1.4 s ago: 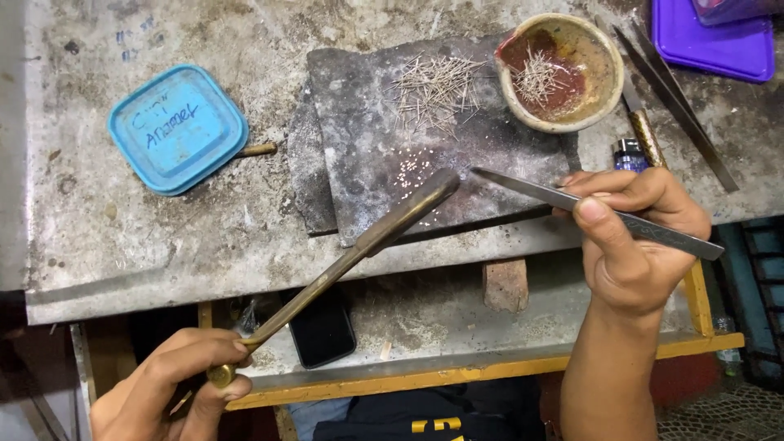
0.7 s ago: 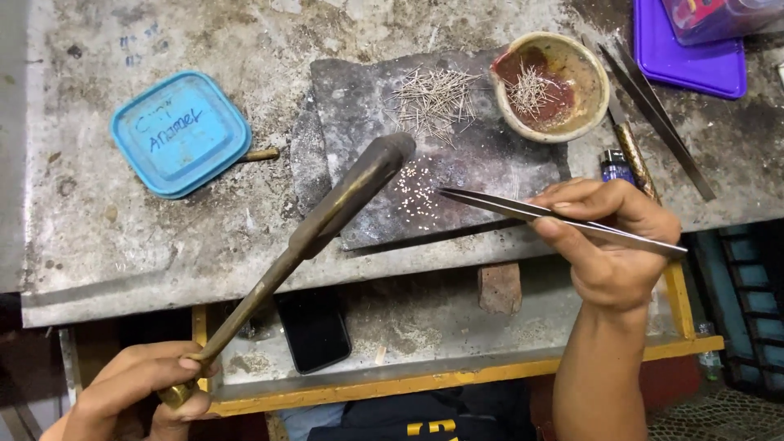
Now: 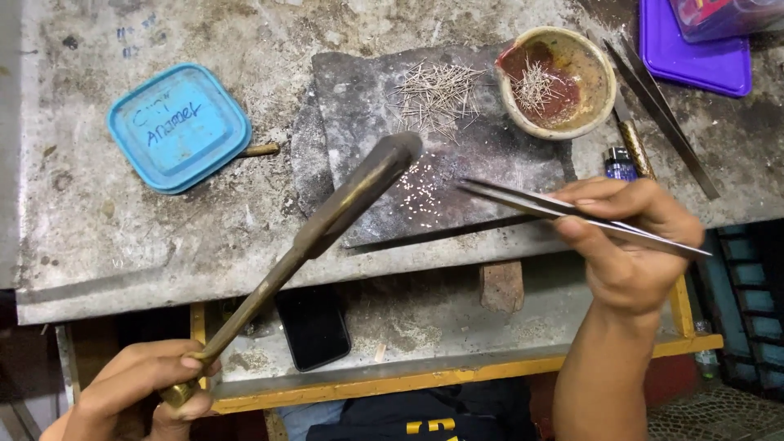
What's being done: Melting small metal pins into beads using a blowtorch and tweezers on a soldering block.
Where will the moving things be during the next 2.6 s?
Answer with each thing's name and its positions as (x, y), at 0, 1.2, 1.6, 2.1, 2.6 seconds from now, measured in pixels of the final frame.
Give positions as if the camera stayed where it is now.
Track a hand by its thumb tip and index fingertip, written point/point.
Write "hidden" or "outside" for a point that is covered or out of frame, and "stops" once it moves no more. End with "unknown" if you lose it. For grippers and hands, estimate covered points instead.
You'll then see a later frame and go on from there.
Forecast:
brass blowtorch: (294, 257) (238, 251) (231, 253) (238, 248) (238, 251)
silver steel tweezers: (583, 218) (565, 186) (544, 141) (551, 123) (592, 150)
small bunch of metal pins: hidden hidden hidden (449, 78) (472, 83)
left hand: (178, 379)/(192, 361) (164, 354)/(193, 359) (148, 378)/(179, 355) (184, 391)/(173, 361) (180, 394)/(170, 361)
right hand: (562, 222)/(591, 214) (530, 158)/(562, 166) (507, 107)/(533, 129) (511, 91)/(533, 114) (573, 127)/(586, 150)

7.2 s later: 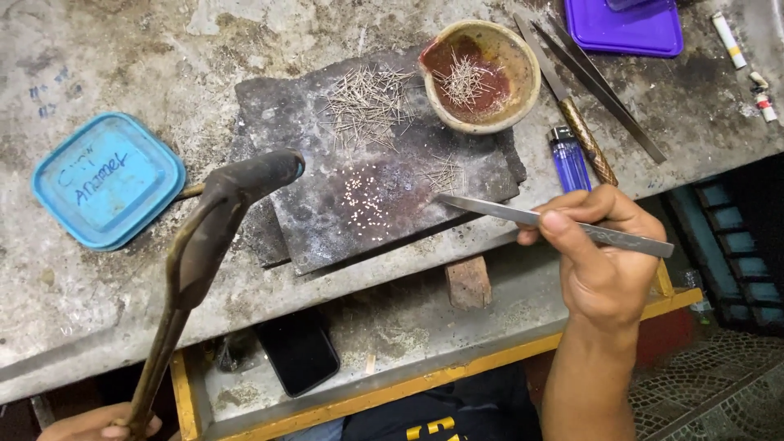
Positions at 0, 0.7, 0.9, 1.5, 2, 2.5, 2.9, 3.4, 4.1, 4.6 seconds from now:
brass blowtorch: hidden (200, 288) (201, 288) (202, 289) (206, 289) (208, 288) (236, 283) (281, 303) (286, 302) (288, 297)
silver steel tweezers: (554, 224) (549, 224) (547, 222) (534, 224) (553, 213) (553, 132) (542, 120) (519, 194) (512, 205) (512, 204)
right hand: (551, 215)/(564, 225) (534, 236)/(565, 221) (530, 233)/(562, 222) (524, 225)/(546, 226) (542, 200)/(564, 219) (495, 136)/(528, 153) (481, 133)/(505, 151) (510, 192)/(528, 195) (503, 198)/(522, 203) (503, 196)/(523, 204)

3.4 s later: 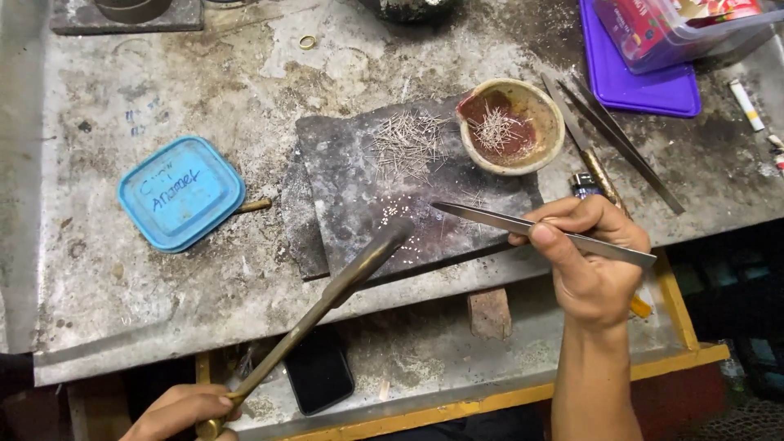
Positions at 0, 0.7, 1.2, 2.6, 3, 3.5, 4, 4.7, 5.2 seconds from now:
brass blowtorch: (312, 316) (321, 313) (324, 308) (294, 294) (290, 293) (289, 295) (282, 296) (285, 299) (317, 303)
silver steel tweezers: (544, 232) (537, 241) (536, 240) (607, 181) (628, 211) (614, 223) (576, 216) (524, 135) (553, 217)
left hand: (239, 439)/(234, 404) (245, 419)/(239, 395) (242, 412)/(241, 390) (220, 423)/(216, 404) (214, 428)/(213, 405) (210, 431)/(209, 408) (212, 436)/(206, 411) (204, 429)/(203, 409) (237, 402)/(237, 385)
right hand: (535, 229)/(552, 233) (528, 234)/(546, 240) (528, 233)/(546, 241) (605, 164)/(623, 184) (644, 212)/(655, 214) (625, 215)/(625, 231) (552, 203)/(576, 222) (481, 165)/(508, 180) (542, 209)/(559, 213)

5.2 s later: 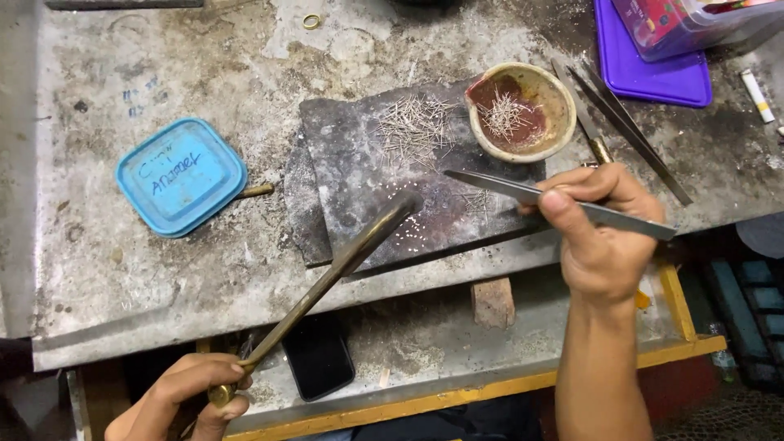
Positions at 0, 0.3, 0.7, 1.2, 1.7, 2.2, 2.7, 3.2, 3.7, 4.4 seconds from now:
brass blowtorch: (318, 289) (317, 287) (321, 287) (326, 283) (327, 281) (324, 283) (301, 274) (301, 279) (318, 285) (336, 285)
silver steel tweezers: (560, 203) (549, 208) (548, 211) (544, 212) (543, 213) (547, 211) (624, 202) (594, 225) (607, 232) (578, 259)
left hand: (238, 387)/(238, 370) (238, 381)/(239, 367) (244, 381)/(241, 364) (249, 377)/(244, 362) (248, 372)/(246, 358) (246, 380)/(242, 363) (217, 389)/(217, 371) (221, 395)/(215, 378) (239, 396)/(235, 376) (264, 393)/(258, 363)
right hand: (549, 195)/(566, 200) (541, 198)/(555, 205) (539, 201)/(556, 210) (531, 202)/(551, 210) (530, 203)/(549, 210) (538, 202)/(555, 210) (592, 189)/(620, 188) (546, 215)/(583, 218) (573, 210)/(606, 227) (575, 252)/(595, 264)

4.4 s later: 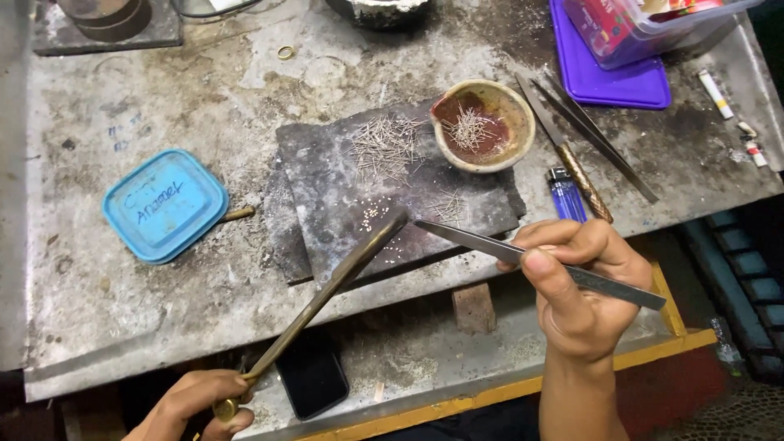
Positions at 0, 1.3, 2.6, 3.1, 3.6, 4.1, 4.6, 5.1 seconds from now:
brass blowtorch: (318, 300) (298, 305) (297, 308) (332, 306) (308, 304) (309, 292) stops
silver steel tweezers: (539, 262) (519, 237) (560, 249) (546, 265) (519, 231) (509, 228) stops
left hand: (249, 409)/(243, 379) (218, 410)/(217, 394) (219, 414)/(217, 396) (249, 398)/(250, 386) (228, 403)/(225, 389) (234, 387)/(227, 376) (233, 385)/(227, 373) (233, 384)/(229, 370)
right hand: (535, 256)/(556, 266) (513, 227)/(531, 239) (528, 227)/(558, 249) (534, 255)/(559, 267) (508, 218)/(525, 230) (497, 214)/(515, 225) stops

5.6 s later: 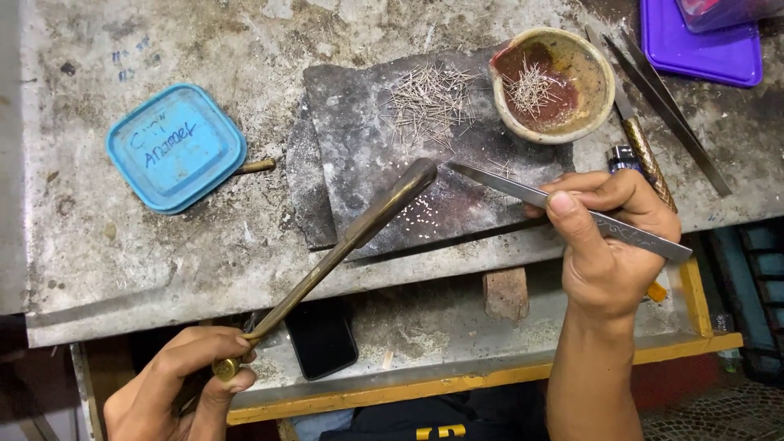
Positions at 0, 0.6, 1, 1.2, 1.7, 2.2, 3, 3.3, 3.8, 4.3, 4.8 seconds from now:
brass blowtorch: (331, 258) (301, 261) (300, 262) (310, 262) (342, 273) (323, 274) (326, 263) (326, 262) (329, 262) (324, 263) (306, 258)
silver steel tweezers: (568, 209) (679, 186) (613, 204) (611, 208) (608, 250) (582, 212) (569, 207) (568, 208) (566, 208) (588, 205) (677, 204)
left hand: (244, 361)/(237, 346) (189, 385)/(208, 361) (210, 378)/(209, 364) (220, 385)/(216, 365) (255, 374)/(249, 361) (233, 379)/(229, 364) (239, 363)/(236, 348) (242, 362)/(236, 347) (242, 365)/(236, 348) (231, 367)/(232, 354) (221, 389)/(210, 366)
right hand: (560, 195)/(580, 211) (625, 170)/(679, 176) (562, 204)/(605, 201) (558, 203)/(601, 204) (602, 243)/(633, 254) (570, 197)/(590, 212) (557, 193)/(577, 208) (555, 193)/(575, 208) (554, 193)/(574, 208) (586, 193)/(603, 206) (627, 192)/(679, 193)

